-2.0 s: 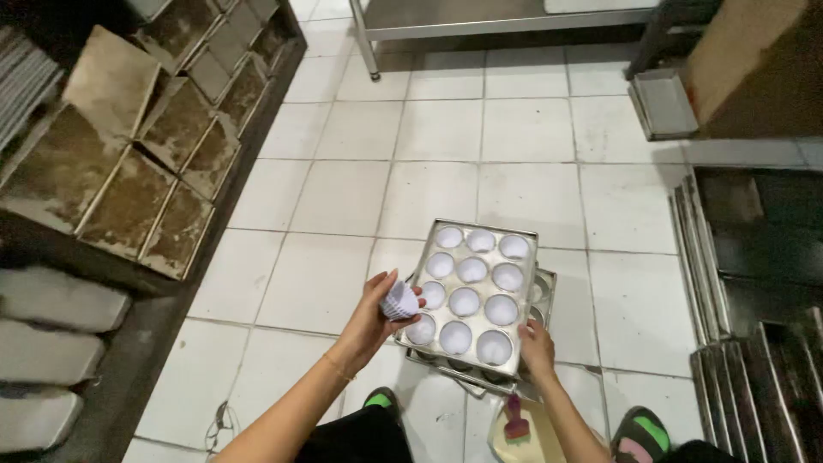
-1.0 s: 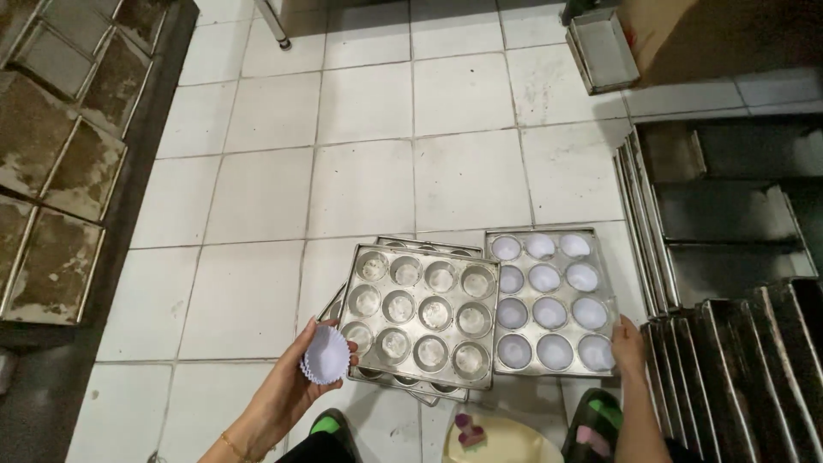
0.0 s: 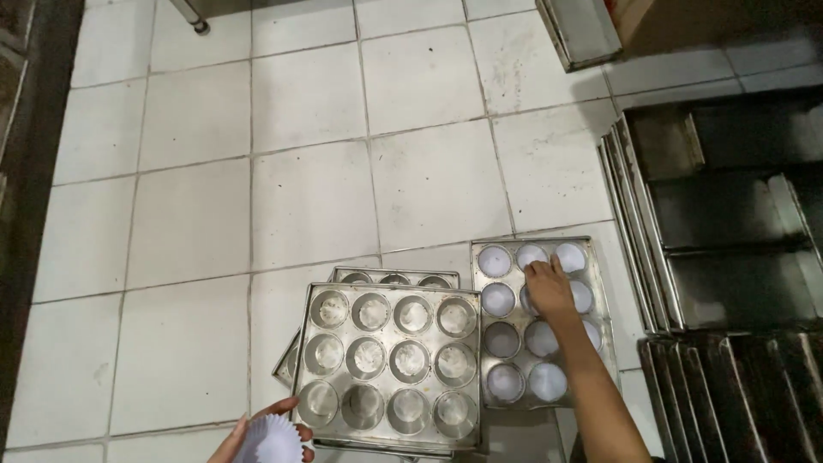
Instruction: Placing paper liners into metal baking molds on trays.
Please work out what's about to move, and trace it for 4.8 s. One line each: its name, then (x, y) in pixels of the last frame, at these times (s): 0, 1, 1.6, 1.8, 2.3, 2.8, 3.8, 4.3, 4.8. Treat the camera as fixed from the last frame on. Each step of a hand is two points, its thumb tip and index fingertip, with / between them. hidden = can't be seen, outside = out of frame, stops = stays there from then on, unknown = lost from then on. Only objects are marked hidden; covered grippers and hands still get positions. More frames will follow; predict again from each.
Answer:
stack of white paper liners: (270, 445) (252, 446) (258, 433) (273, 425) outside outside (244, 445) (265, 448) outside
white paper liner: hidden hidden hidden hidden hidden hidden (417, 404) outside outside
left hand: (240, 418)/(298, 400) (219, 421)/(276, 404) (223, 402)/(280, 381) (241, 403)/(282, 370) outside/(299, 387) outside/(276, 385) (249, 453)/(250, 379) (251, 442)/(252, 376) outside/(289, 381)
right hand: (532, 278)/(529, 267) (576, 287)/(566, 278) (574, 267)/(578, 250) (486, 305)/(489, 286) outside outside (451, 376)/(439, 368) (410, 364)/(405, 353) outside

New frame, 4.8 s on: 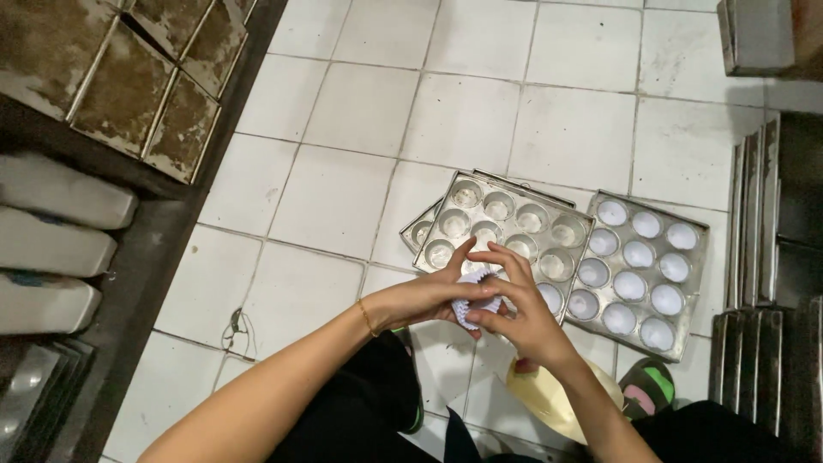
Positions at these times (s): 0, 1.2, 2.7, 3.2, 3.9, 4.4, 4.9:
stack of white paper liners: (476, 297) (436, 262) (471, 285) (465, 272) (463, 271) (472, 285) (468, 284)
white paper liner: hidden (583, 254) (559, 257) stops
white paper liner: hidden hidden hidden (500, 268) (511, 272) (530, 291) (528, 287)
white paper liner: hidden hidden hidden (496, 268) (507, 272) (521, 290) (520, 287)
left hand: (485, 287)/(472, 240) (462, 263)/(426, 228) (483, 272)/(459, 236) (486, 283)/(493, 250) (497, 277)/(490, 258) (504, 300)/(501, 280) (500, 292)/(502, 281)
right hand: (468, 320)/(472, 300) (582, 260)/(591, 261) (474, 302)/(470, 286) (500, 291)/(498, 286) (515, 290)/(516, 272) (515, 292)/(526, 281) (514, 294)/(520, 281)

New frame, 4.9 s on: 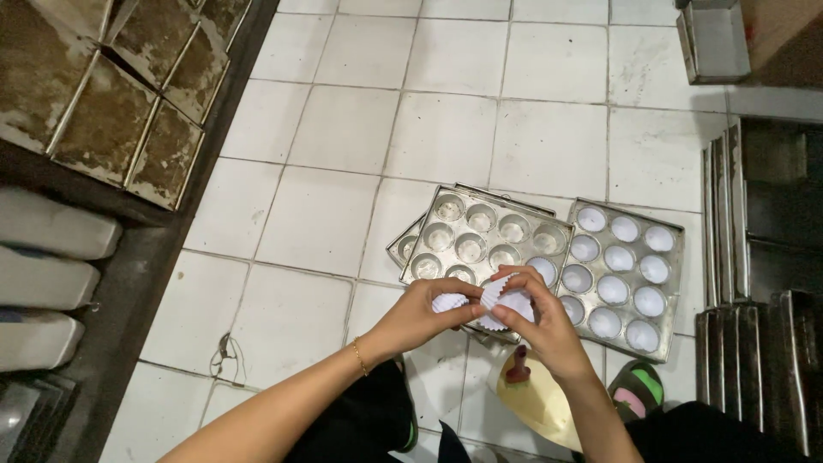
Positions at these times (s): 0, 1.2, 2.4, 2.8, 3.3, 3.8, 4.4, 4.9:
stack of white paper liners: (449, 304) (445, 300) (441, 298) (407, 277) (392, 282) (406, 287) (405, 302) (430, 306)
white paper liner: (508, 304) (491, 299) (488, 296) (543, 267) (488, 300) (487, 290) stops
white paper liner: (500, 304) (483, 301) (478, 300) (446, 266) (429, 262) (444, 273) (501, 267) (497, 259)
left hand: (480, 311)/(483, 299) (474, 301)/(469, 293) (470, 298)/(461, 299) (434, 266)/(429, 274) (417, 267)/(415, 277) (434, 277)/(430, 286) (407, 259)/(413, 275) (439, 276)/(425, 268)
right hand: (495, 311)/(500, 298) (494, 307)/(491, 299) (483, 307)/(494, 307) (552, 283)/(558, 276) (498, 317)/(490, 312) (472, 308)/(478, 291) (512, 289)/(498, 277) (492, 270)/(493, 260)

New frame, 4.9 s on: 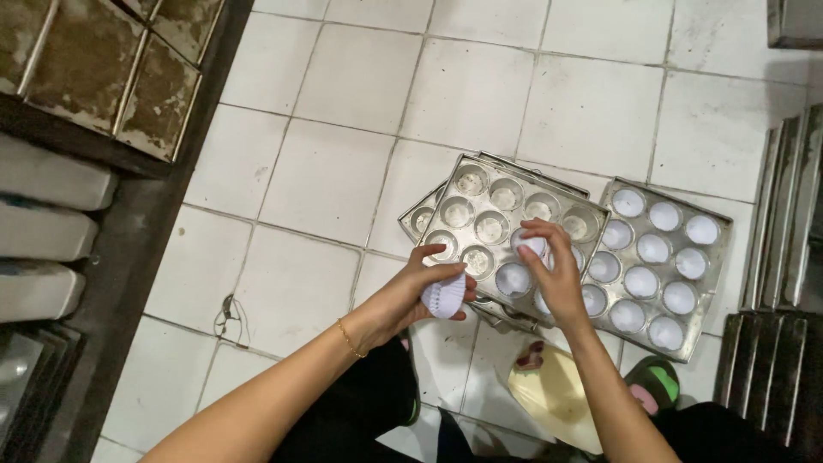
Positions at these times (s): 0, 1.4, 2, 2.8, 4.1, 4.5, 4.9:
stack of white paper liners: (444, 293) (462, 297) (432, 276) (415, 281) (432, 290) (460, 309) (462, 316)
white paper liner: hidden hidden (502, 278) (572, 252) (568, 226) stops
left hand: (457, 263)/(441, 247) (480, 306)/(484, 245) (458, 256)/(456, 263) (437, 258)/(430, 261) (435, 253)/(444, 262) (474, 277)/(464, 248) (474, 289)/(453, 238)
right hand: (515, 253)/(518, 240) (491, 311)/(494, 310) (499, 304)/(514, 304) (571, 252)/(578, 252) (557, 233)/(558, 222) (446, 327)/(453, 300) (451, 336)/(447, 300)

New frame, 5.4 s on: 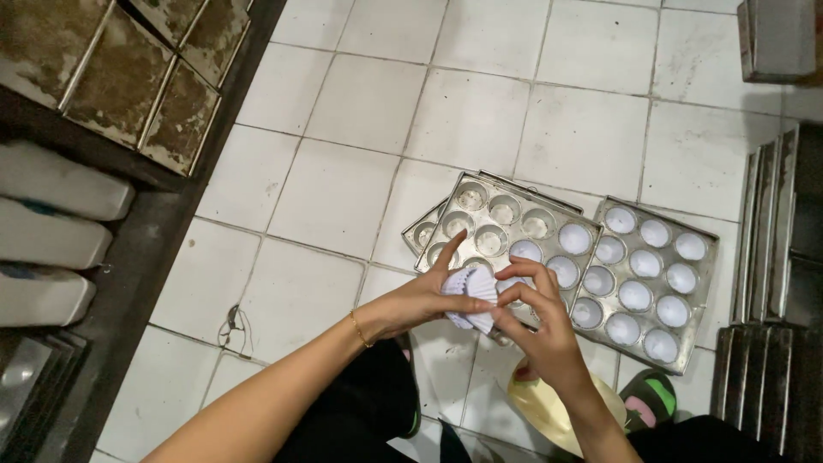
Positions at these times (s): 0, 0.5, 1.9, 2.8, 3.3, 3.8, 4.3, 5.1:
stack of white paper liners: (460, 296) (427, 277) (461, 309) (458, 296) (445, 279) (442, 277) (415, 285) (453, 304)
white paper liner: (481, 297) (568, 241) (533, 223) stops
white paper liner: hidden hidden hidden hidden (498, 284) (496, 274) (504, 218) (499, 210)
left hand: (481, 306)/(457, 236) (449, 265)/(400, 239) (470, 288)/(451, 247) (475, 306)/(460, 238) (473, 291)/(473, 262) (470, 275)/(456, 262) (429, 259)/(418, 266) (463, 269)/(450, 249)
right hand: (493, 315)/(499, 311) (560, 251)/(565, 252) (453, 328)/(452, 301) (474, 313)/(477, 306) (498, 308)/(507, 312) (486, 295)/(489, 287) (509, 238)/(496, 222) (442, 321)/(443, 299)

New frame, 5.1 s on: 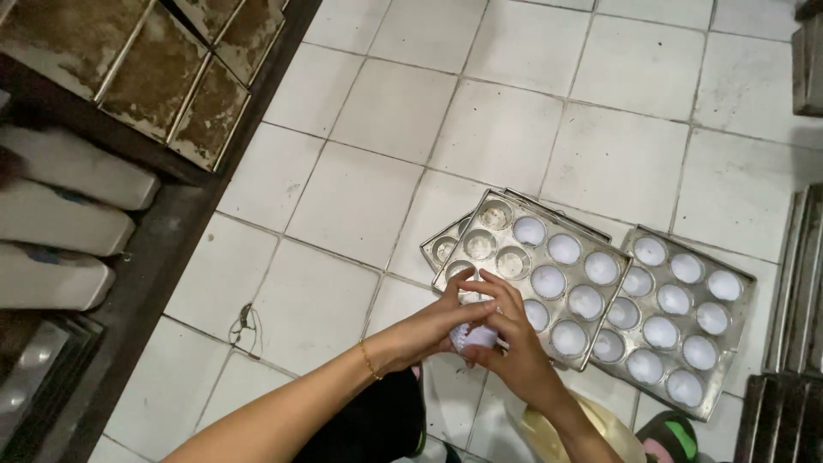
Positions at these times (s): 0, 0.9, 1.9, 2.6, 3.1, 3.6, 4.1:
stack of white paper liners: (473, 334) (476, 350) (427, 287) (455, 306) (469, 342) (468, 341) (458, 323)
white paper liner: hidden hidden (542, 279) (506, 261) stops
left hand: (488, 300)/(471, 271) (493, 332)/(469, 271) (452, 277)/(403, 251) (468, 287)/(428, 260) (485, 337)/(465, 273) (486, 340)/(468, 275) (481, 336)/(472, 259)
right hand: (461, 353)/(463, 329) (467, 370)/(467, 319) (544, 283)/(547, 275) (507, 273)/(505, 267) (461, 368)/(471, 354) (465, 367)/(473, 350) (501, 343)/(502, 340)

